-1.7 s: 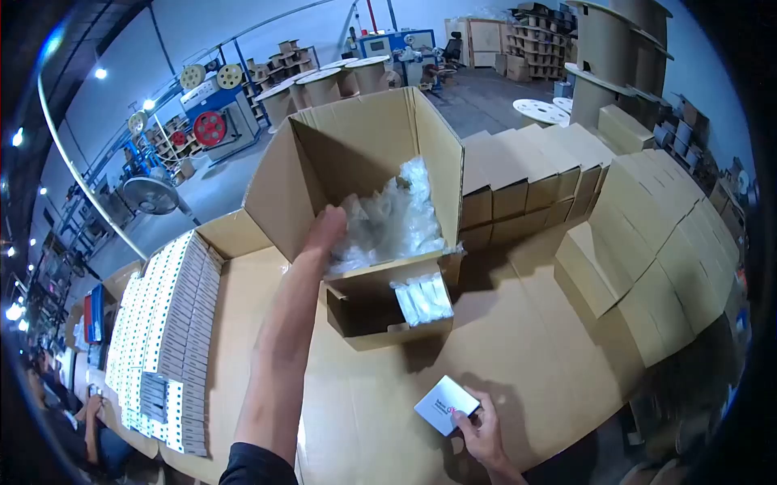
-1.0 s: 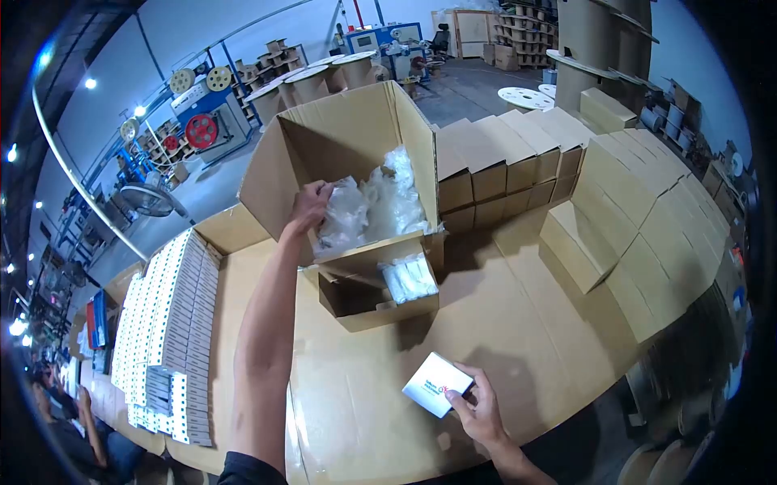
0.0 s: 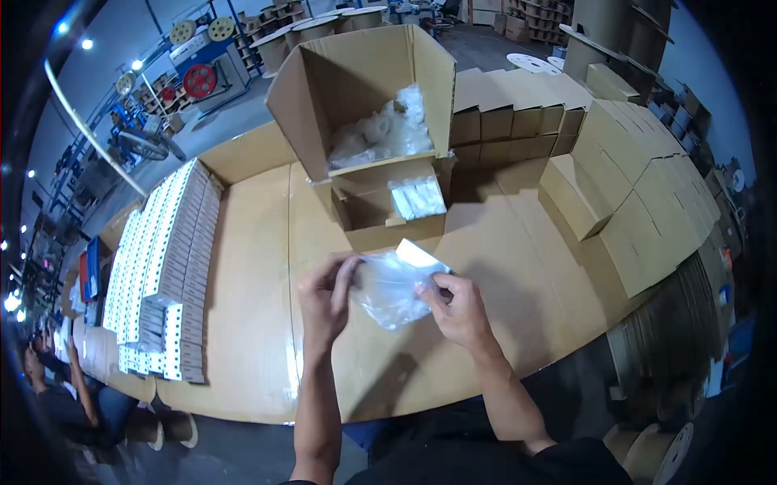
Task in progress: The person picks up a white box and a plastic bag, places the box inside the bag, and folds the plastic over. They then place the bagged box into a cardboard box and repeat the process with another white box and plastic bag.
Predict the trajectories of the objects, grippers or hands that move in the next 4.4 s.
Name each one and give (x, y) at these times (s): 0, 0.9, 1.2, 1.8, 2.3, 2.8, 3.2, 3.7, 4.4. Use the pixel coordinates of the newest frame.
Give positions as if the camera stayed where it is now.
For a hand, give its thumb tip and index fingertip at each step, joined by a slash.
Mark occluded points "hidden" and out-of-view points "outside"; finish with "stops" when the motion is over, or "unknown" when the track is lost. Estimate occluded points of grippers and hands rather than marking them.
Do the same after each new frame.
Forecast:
small white box with logo: (420, 264) (428, 275) (429, 264) (414, 289) (417, 240) (398, 263) (411, 285) (414, 289) (410, 296)
clear plastic bag: (391, 289) (407, 314) (409, 310) (378, 310) (391, 326) (394, 327) (383, 322) (397, 319) (392, 344)
left hand: (353, 261)/(358, 259) (371, 328)/(375, 325) (366, 338)/(358, 322) (368, 306)/(365, 304) (399, 334)/(380, 320) (401, 336)/(385, 322) (389, 329)/(373, 314) (374, 307)/(369, 298) (388, 293)/(387, 283)
right hand: (416, 287)/(421, 289) (430, 295)/(427, 294) (431, 289)/(431, 285) (413, 315)/(416, 319) (432, 266)/(420, 256) (421, 279)/(407, 264) (408, 317)/(413, 300) (408, 311)/(417, 306) (406, 327)/(412, 313)

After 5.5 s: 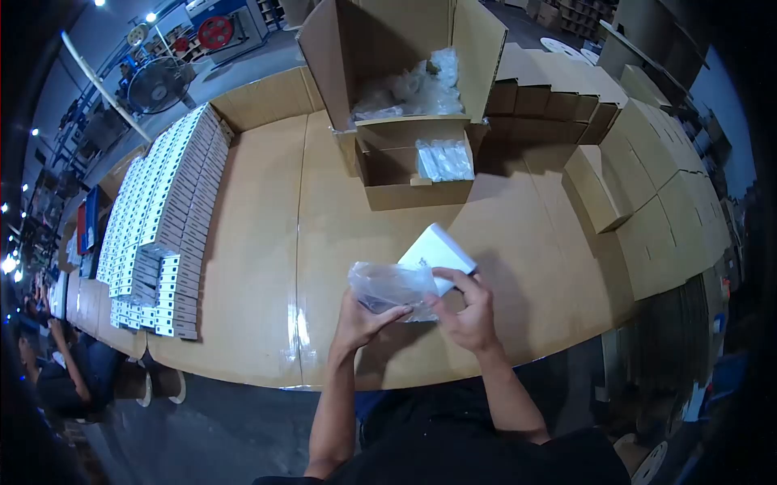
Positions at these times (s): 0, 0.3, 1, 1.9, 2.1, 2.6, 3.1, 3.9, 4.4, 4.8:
small white box with logo: (436, 257) (441, 223) (435, 257) (397, 270) (404, 271) (408, 290) (407, 299) (405, 300) (411, 228) (412, 152)
clear plastic bag: (393, 290) (406, 297) (402, 297) (394, 299) (404, 295) (407, 292) (406, 299) (403, 300) (407, 227) (411, 152)
left hand: (411, 312)/(394, 277) (415, 318)/(400, 286) (412, 309)/(398, 278) (376, 279)/(384, 278) (366, 281)/(384, 275) (360, 286)/(374, 264) (396, 298)/(395, 299) (376, 280)/(370, 292) (354, 294)/(327, 259) (207, 313)/(187, 297)
right hand: (435, 288)/(434, 276) (460, 251)/(483, 206) (454, 258)/(464, 230) (423, 290)/(434, 257) (429, 288)/(439, 266) (438, 285)/(440, 276) (429, 300)/(428, 290) (433, 309)/(427, 297) (441, 246)/(442, 231) (424, 171)/(426, 156)

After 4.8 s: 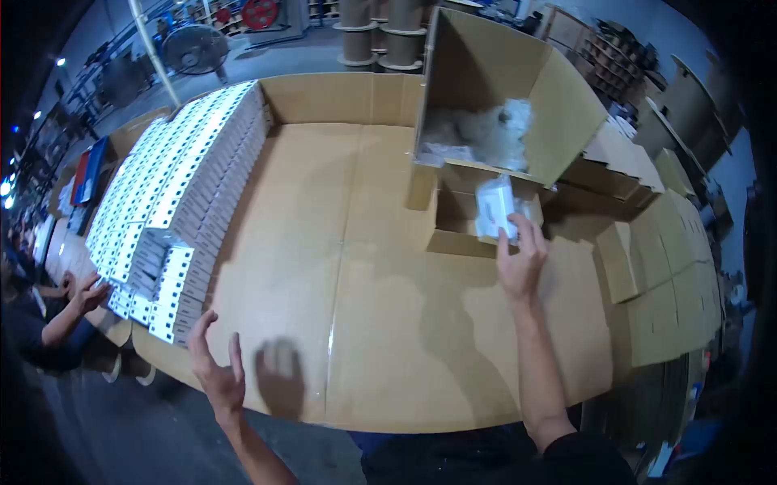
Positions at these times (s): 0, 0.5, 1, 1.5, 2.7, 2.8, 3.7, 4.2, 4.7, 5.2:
small white box with logo: hidden hidden (179, 254) (490, 317) (525, 306) (548, 297) (513, 311) (496, 317) (492, 332) (491, 337)
clear plastic bag: hidden hidden hidden hidden (504, 238) (503, 294) (485, 361) (470, 357) (462, 350) (471, 354)
left hand: (231, 336)/(210, 315) (158, 264)/(147, 246) (180, 281)/(172, 269) (473, 301)/(486, 283) (487, 211)/(481, 211) (483, 270)/(478, 270) (459, 317)/(467, 323) (464, 340)/(463, 341) (428, 339)/(435, 355) (487, 343)/(491, 331)
right hand: (503, 230)/(511, 217) (495, 226)/(501, 218) (466, 269)/(474, 247) (497, 329)/(506, 308) (522, 329)/(516, 319) (541, 327)/(537, 309) (521, 329)/(505, 336) (519, 322)/(493, 324) (490, 355)/(484, 358) (484, 362)/(484, 363)

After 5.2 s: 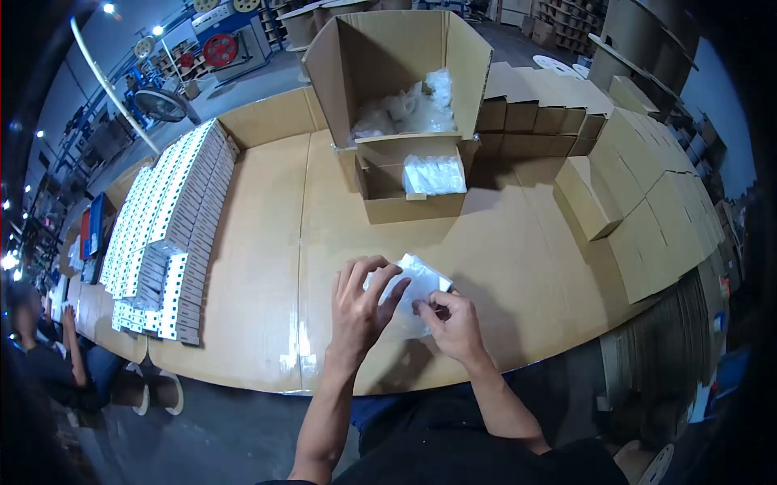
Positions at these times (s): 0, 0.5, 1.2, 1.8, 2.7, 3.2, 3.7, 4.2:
small white box with logo: (419, 281) (422, 281) (418, 292) (424, 282) (410, 246) (416, 259) (399, 281) (397, 291)
clear plastic bag: (402, 299) (412, 300) (401, 317) (389, 299) (397, 312) stops
left hand: (402, 282)/(396, 268) (401, 278)/(397, 275) (392, 279)/(377, 295) (411, 319)/(389, 287) (413, 324)/(387, 290) (411, 323)/(387, 291) (405, 312)/(385, 287) (372, 295)/(368, 288)
right hand: (415, 306)/(420, 308) (415, 307)/(422, 306) (415, 317)/(425, 316) (416, 309)/(424, 310) (423, 268)/(448, 228) (432, 267)/(442, 239) (412, 273)/(418, 259) (415, 308)/(415, 271)

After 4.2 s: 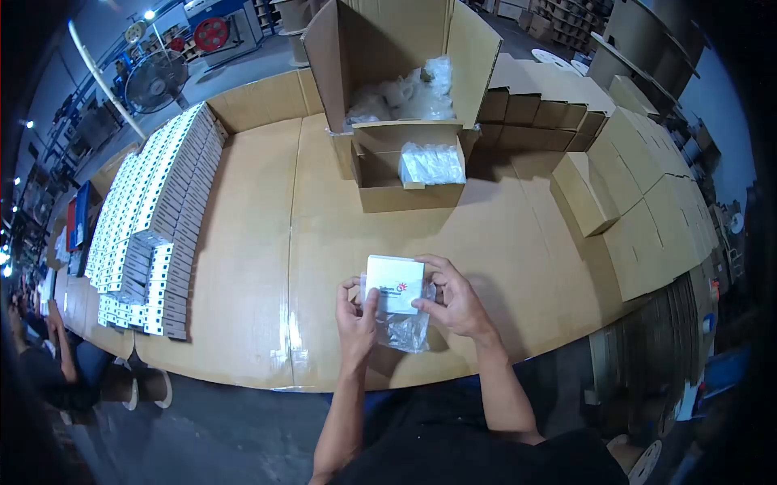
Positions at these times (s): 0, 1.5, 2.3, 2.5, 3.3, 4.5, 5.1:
small white box with logo: (395, 285) (400, 297) (396, 300) (394, 300) (397, 158) hidden hidden
clear plastic bag: (398, 312) (398, 299) (393, 303) (391, 302) (396, 158) hidden hidden
small white box with logo: hidden hidden hidden hidden hidden (344, 238) (464, 255)
left hand: (368, 289)/(364, 280) (388, 297)/(382, 300) (391, 306)/(388, 290) (386, 308)/(381, 283) (143, 248)/(130, 231) (330, 275)/(331, 262) (427, 119)/(429, 106)
right hand: (414, 303)/(414, 264) (424, 290)/(422, 283) (420, 306)/(417, 295) (423, 306)/(417, 295) (413, 172)/(414, 157) (365, 249)/(374, 225) (477, 272)/(495, 252)

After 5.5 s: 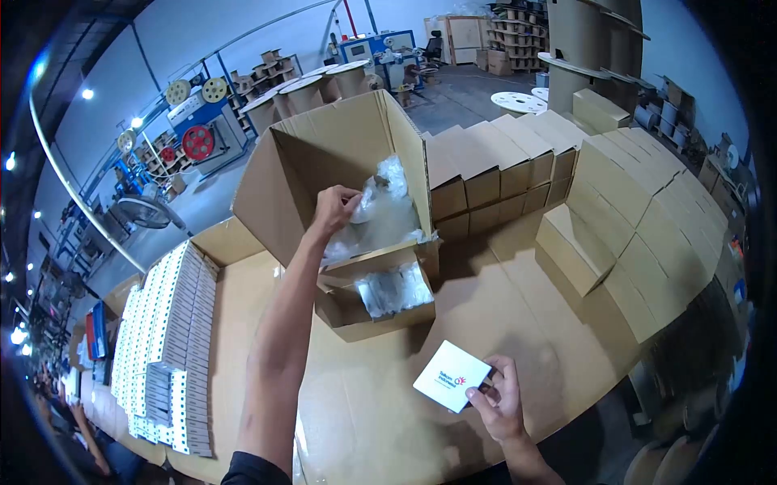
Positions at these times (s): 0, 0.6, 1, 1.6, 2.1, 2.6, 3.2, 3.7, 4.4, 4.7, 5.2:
small white box with logo: (452, 376) (339, 188) (376, 189) (374, 167) (372, 202) (381, 320) (401, 365) (376, 405) (381, 400) (378, 408) (387, 409)
clear plastic bag: hidden (338, 202) (369, 170) (343, 194) (348, 215) (364, 348) (360, 400) (344, 408) (354, 403) (359, 413) (362, 421)
clear plastic bag: (365, 204) (327, 215) (316, 195) (307, 198) hidden hidden hidden hidden hidden hidden hidden
left hand: (355, 197)/(356, 189) (325, 205)/(331, 201) (305, 195)/(305, 196) (295, 191)/(308, 206) (338, 226)/(328, 194) (332, 336)/(346, 344) (313, 399)/(321, 397) (303, 415)/(309, 412) (319, 431)/(291, 419) (338, 411)/(330, 394) (338, 409)/(334, 393)
right hand: (470, 391)/(486, 361) (338, 219)/(345, 201) (374, 184)/(381, 190) (362, 193)/(373, 189) (368, 213)/(379, 215) (382, 343)/(391, 341) (404, 380)/(404, 375) (370, 431)/(375, 413) (378, 417)/(385, 411) (378, 423)/(383, 415) (388, 421)/(394, 415)

